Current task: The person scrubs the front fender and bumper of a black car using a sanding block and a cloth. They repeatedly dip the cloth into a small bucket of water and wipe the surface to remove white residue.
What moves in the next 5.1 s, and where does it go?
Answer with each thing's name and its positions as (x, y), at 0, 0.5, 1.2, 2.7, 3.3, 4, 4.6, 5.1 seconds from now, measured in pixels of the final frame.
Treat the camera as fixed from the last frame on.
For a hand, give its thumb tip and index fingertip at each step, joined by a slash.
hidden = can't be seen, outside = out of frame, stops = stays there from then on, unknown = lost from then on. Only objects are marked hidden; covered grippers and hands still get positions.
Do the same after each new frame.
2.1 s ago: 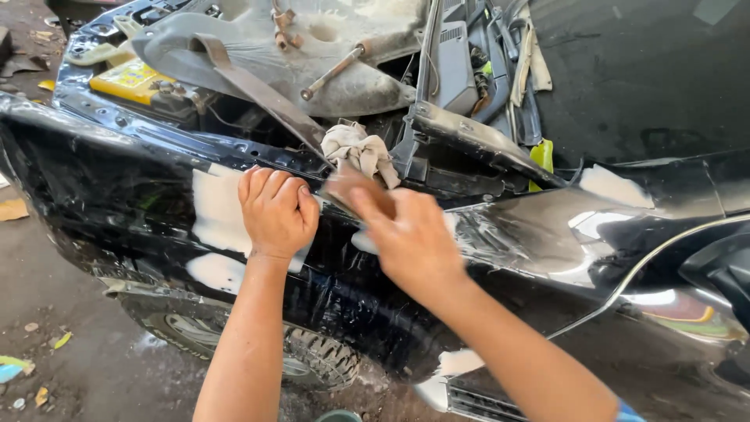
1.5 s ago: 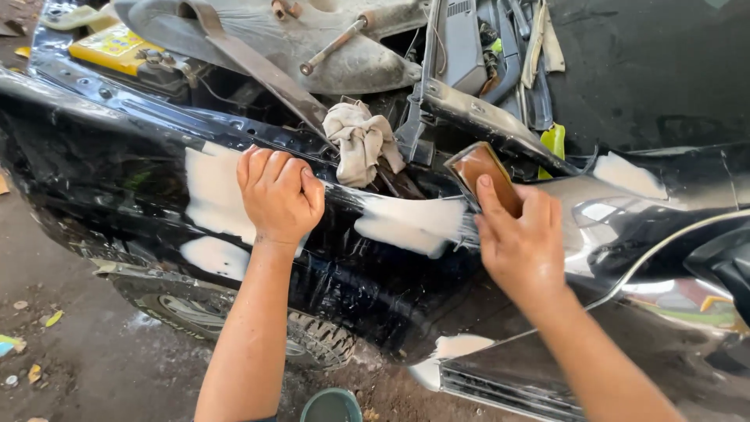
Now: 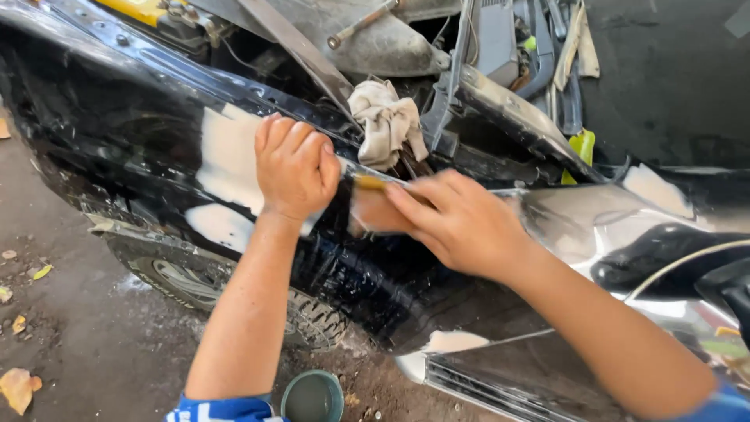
brown sanding block with sandpaper: (384, 205) (384, 183) (476, 243) (439, 215) (369, 182) (477, 214) (561, 239) (478, 195)
left hand: (330, 147)/(327, 148) (331, 145)/(327, 148) (331, 146)/(325, 150) (329, 139)/(327, 140) (325, 138)/(327, 141) (312, 132)/(314, 137) (501, 241)/(484, 187) (501, 210)/(455, 176)
right hand: (426, 241)/(400, 197) (421, 220)/(398, 172) (495, 262)/(472, 216) (460, 236)/(448, 199) (404, 202)/(387, 172) (469, 250)/(495, 204) (541, 259)/(586, 221) (493, 275)/(534, 211)

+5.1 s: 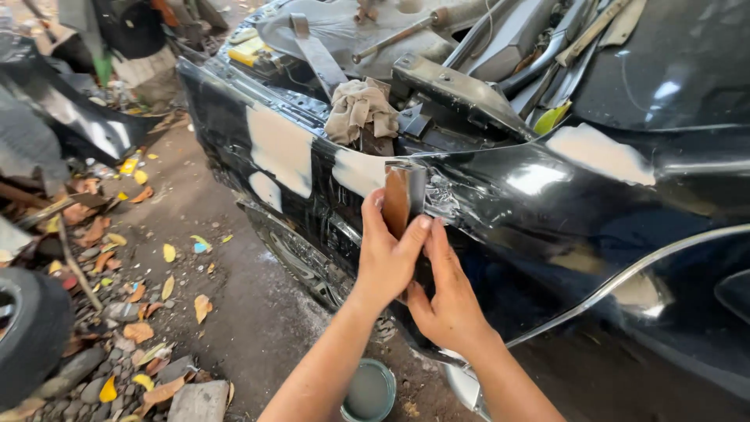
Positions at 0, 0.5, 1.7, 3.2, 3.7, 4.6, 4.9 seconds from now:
brown sanding block with sandpaper: (403, 204) (348, 170) (366, 188) (345, 180) (439, 209) (361, 165) (349, 157)
left hand: (422, 219)/(386, 186) (370, 185)/(350, 144) (381, 205)/(358, 162) (373, 196)/(349, 155) (426, 217)/(404, 169) (372, 178)/(347, 137) (377, 175)/(350, 138)
right hand: (412, 284)/(443, 220) (601, 315)/(613, 291) (543, 289)/(551, 263) (541, 283)/(550, 261) (545, 288)/(552, 266) (537, 279)/(546, 260) (536, 280)/(546, 262)

